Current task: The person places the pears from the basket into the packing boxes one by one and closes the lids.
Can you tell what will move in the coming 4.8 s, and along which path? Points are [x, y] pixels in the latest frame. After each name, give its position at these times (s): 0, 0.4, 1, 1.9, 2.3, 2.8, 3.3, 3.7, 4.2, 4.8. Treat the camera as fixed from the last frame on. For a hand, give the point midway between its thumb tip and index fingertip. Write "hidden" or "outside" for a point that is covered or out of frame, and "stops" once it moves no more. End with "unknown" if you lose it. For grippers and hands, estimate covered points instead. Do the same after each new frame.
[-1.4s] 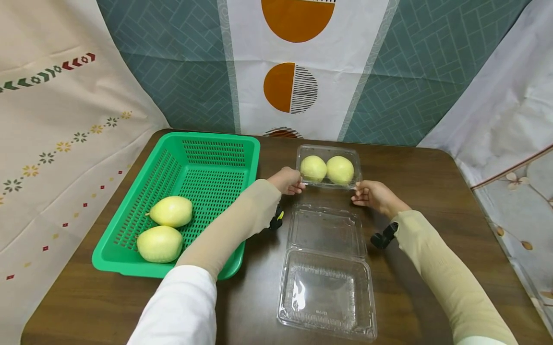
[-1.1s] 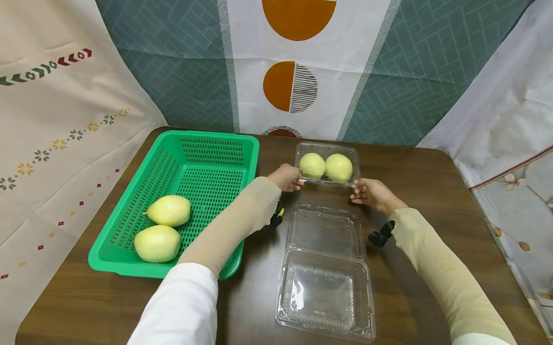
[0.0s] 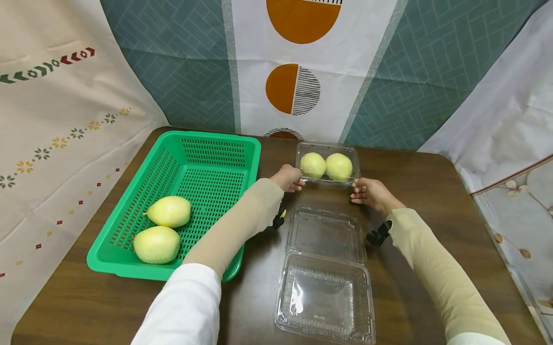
left hand: [297, 176] [296, 177] [290, 169] [291, 167] [294, 169] [298, 176] [303, 182] [311, 194] [318, 218] [308, 255]
right hand: [352, 183] [351, 183] [352, 181] [358, 182] [359, 183] [362, 185] [360, 192] [361, 201] [360, 214] [358, 239]

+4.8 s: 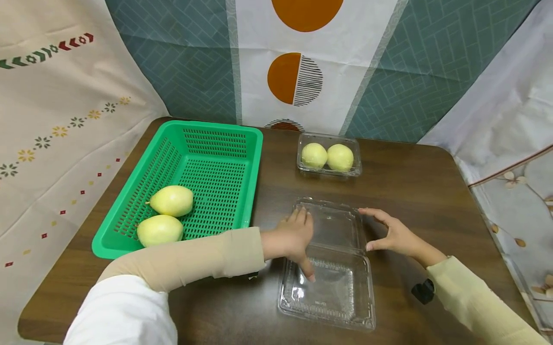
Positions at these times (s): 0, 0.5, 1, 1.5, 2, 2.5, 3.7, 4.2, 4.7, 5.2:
clear plastic clamshell box: [327, 259] [327, 259] [329, 256] [330, 254] [328, 254] [328, 250] [330, 231] stops
left hand: [310, 245] [302, 261] [298, 266] [300, 259] [298, 270] [298, 266] [303, 248] stops
right hand: [359, 230] [362, 235] [360, 237] [360, 237] [360, 237] [361, 233] [363, 218] [366, 222] [356, 246] [354, 252]

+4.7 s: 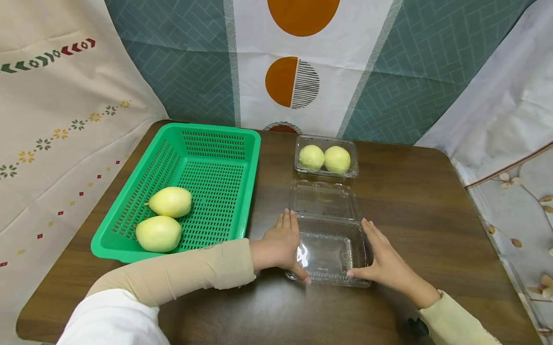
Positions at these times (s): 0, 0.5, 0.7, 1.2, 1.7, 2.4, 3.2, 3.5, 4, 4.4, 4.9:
left hand: [300, 245] [300, 245] [301, 245] [302, 243] [309, 234] [299, 224] [282, 215] [273, 207] [258, 184] [244, 174] [225, 166]

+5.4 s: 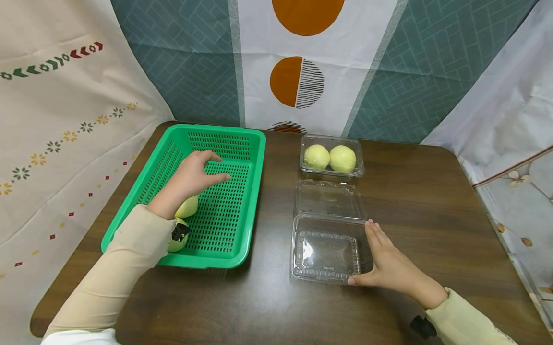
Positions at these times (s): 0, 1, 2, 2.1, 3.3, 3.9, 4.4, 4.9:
yellow-green pear: [181, 204] [181, 204] [177, 202] [177, 202] [179, 201] [182, 192] [184, 186] [186, 178]
left hand: [221, 169] [197, 176] [183, 197] [182, 200] [182, 200] [185, 190] [188, 184] [190, 176]

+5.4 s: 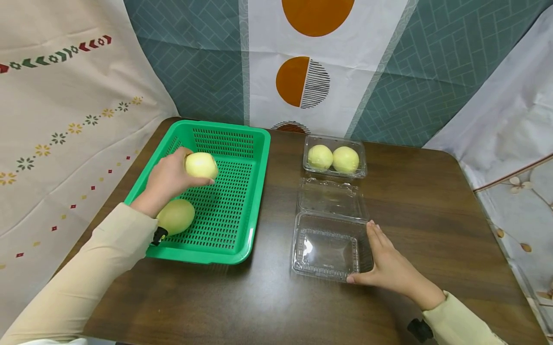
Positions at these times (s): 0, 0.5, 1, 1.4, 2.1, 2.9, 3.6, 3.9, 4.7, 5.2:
yellow-green pear: [198, 169] [208, 167] [216, 168] [226, 169] [248, 177] [280, 188] [316, 205] [329, 210] [352, 234] [349, 249]
left hand: [198, 169] [208, 169] [217, 169] [226, 172] [249, 180] [280, 190] [317, 208] [330, 214] [350, 238] [346, 252]

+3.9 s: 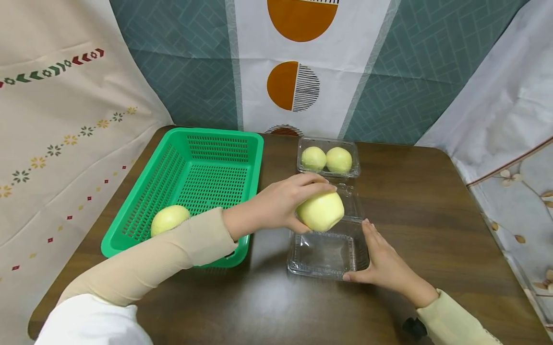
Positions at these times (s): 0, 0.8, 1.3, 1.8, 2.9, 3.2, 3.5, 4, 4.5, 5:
yellow-green pear: [320, 209] [344, 232] [343, 248] [346, 253] stops
left hand: [321, 213] [343, 236] [340, 251] [343, 254] [345, 257] [345, 256] [344, 257] [340, 258] [341, 252] [344, 243]

